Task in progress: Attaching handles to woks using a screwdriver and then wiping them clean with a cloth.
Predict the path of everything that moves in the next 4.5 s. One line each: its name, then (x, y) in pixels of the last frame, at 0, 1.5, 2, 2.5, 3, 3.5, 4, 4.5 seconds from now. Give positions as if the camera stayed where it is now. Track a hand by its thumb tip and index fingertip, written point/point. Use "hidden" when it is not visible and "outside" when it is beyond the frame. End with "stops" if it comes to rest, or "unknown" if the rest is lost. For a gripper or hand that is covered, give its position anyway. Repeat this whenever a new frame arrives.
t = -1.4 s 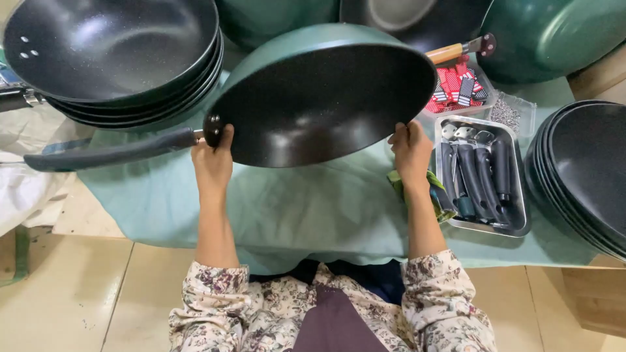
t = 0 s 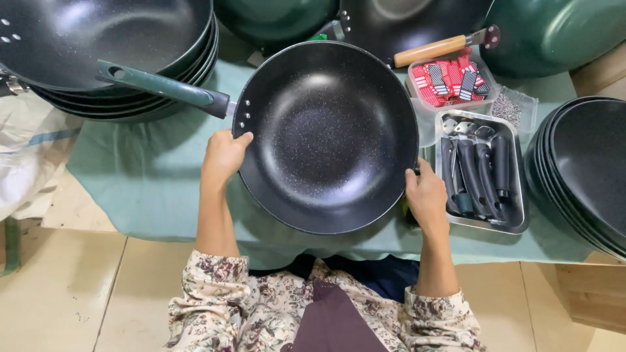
black wok with green exterior and green handle: (325, 137) (327, 138) (328, 142) (329, 149) (327, 131) (325, 108) (329, 111) (343, 111)
yellow-handled screwdriver: hidden hidden (435, 192) (443, 228) (436, 186) (426, 126) (339, 93) (351, 104)
left hand: (249, 137)/(245, 150) (273, 88)/(273, 82) (275, 95)/(281, 74) (272, 96)/(286, 70) (269, 79)/(288, 54) (273, 54)/(297, 10) (281, 66)/(297, 17) (315, 27)/(317, 12)
right hand: (411, 169)/(416, 160) (455, 231)/(459, 226) (425, 226)/(434, 208) (472, 280)/(467, 251) unknown

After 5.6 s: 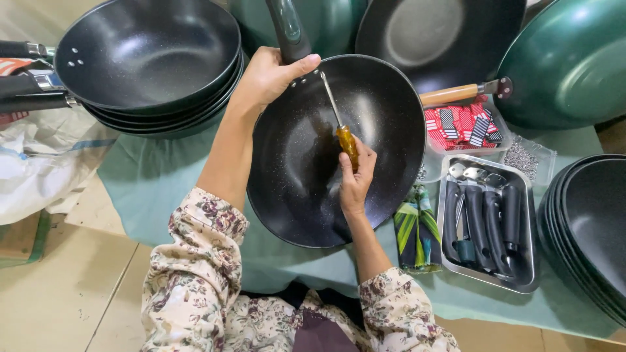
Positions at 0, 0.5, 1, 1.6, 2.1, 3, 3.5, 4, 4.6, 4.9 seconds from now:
yellow-handled screwdriver: (341, 128) (342, 129) (342, 131) (347, 128) (353, 125) (352, 126) (352, 125) (356, 130) stops
left hand: (319, 59)/(304, 75) (320, 62)/(308, 73) (318, 62)/(309, 71) (331, 56)/(312, 69) (340, 52)/(310, 64) (336, 53)/(313, 66) (334, 53)/(307, 65) (330, 57)/(300, 67) stops
right hand: (345, 155)/(353, 137) (345, 156)/(355, 138) (345, 157)/(355, 140) (350, 156)/(360, 138) (354, 155)/(365, 137) (352, 156)/(364, 138) (353, 157)/(368, 137) (367, 172)/(380, 156) (369, 169)/(384, 151) (383, 162)/(381, 152)

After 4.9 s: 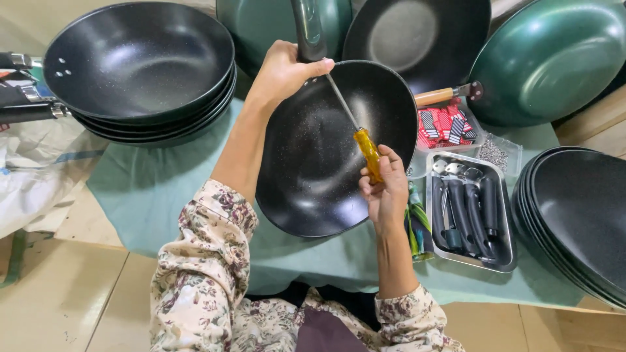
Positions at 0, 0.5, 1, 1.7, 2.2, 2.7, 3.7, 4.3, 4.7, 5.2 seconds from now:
yellow-handled screwdriver: (359, 129) (354, 130) (353, 128) (349, 130) stops
left hand: (332, 66)/(304, 76) (329, 63)/(315, 76) (325, 64)/(311, 74) (323, 63)/(306, 76) (322, 62)/(306, 75) (317, 62)/(306, 73) stops
right hand: (384, 159)/(381, 151) (365, 167)/(377, 152) (373, 163)/(372, 146) (370, 161)/(362, 163) (365, 160)/(367, 150) (352, 164)/(367, 144) (359, 160)/(365, 151) (354, 165)/(368, 149) (363, 157)/(357, 147) (357, 164)/(368, 147)

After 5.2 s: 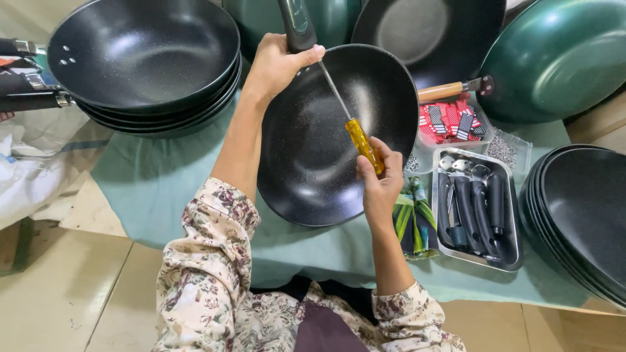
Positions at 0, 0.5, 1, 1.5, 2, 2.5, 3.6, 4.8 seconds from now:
yellow-handled screwdriver: (350, 120) (351, 122) (356, 123) (349, 122) (349, 131) (340, 126) (337, 128) (342, 121)
left hand: (323, 49)/(309, 65) (328, 50)/(312, 65) (339, 50)/(316, 63) (330, 49)/(315, 64) (327, 49)/(307, 69) (320, 47)/(297, 72) (320, 49)/(298, 72) (325, 45)/(309, 62)
right hand: (362, 156)/(374, 139) (367, 154)/(364, 141) (363, 159)/(374, 139) (363, 156)/(360, 141) (361, 160)/(367, 143) (353, 156)/(360, 138) (347, 164)/(359, 142) (371, 150)/(360, 138)

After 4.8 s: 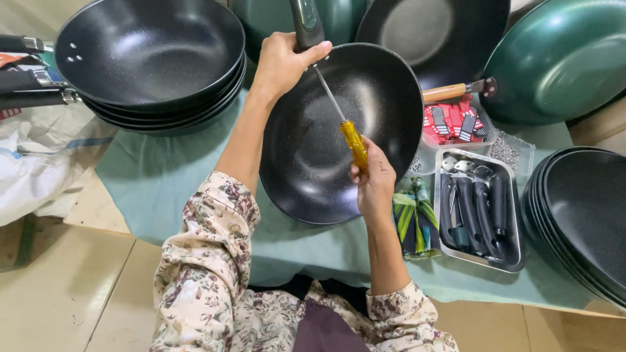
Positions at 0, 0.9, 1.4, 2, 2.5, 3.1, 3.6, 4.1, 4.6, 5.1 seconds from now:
left hand: (329, 46)/(313, 63) (323, 45)/(305, 64) (322, 46)/(303, 66) (320, 47)/(309, 61) (322, 46)/(309, 62) (320, 47)/(305, 65) stops
right hand: (373, 150)/(363, 139) (358, 150)/(361, 135) (358, 152)/(360, 144) (348, 158)/(363, 141) (363, 150)/(357, 143) (355, 153)/(362, 141) (346, 156)/(355, 139) (344, 154)/(357, 137) (339, 160)/(355, 140) (346, 157)/(357, 138)

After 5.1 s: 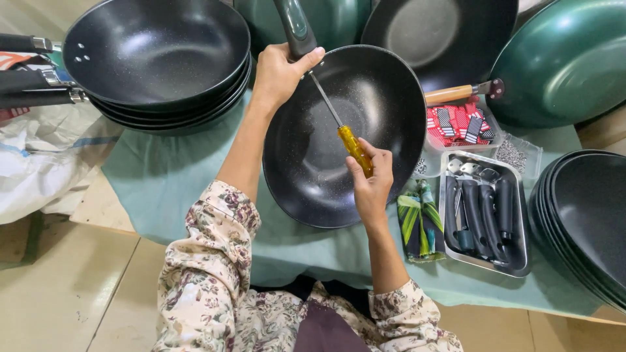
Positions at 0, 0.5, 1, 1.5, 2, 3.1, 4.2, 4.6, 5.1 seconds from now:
left hand: (322, 50)/(312, 64) (326, 51)/(311, 71) (324, 50)/(301, 70) (323, 51)/(308, 64) stops
right hand: (350, 158)/(362, 140) (368, 151)/(357, 147) (362, 162)/(361, 150) (361, 156)/(359, 144) (353, 160)/(356, 142) stops

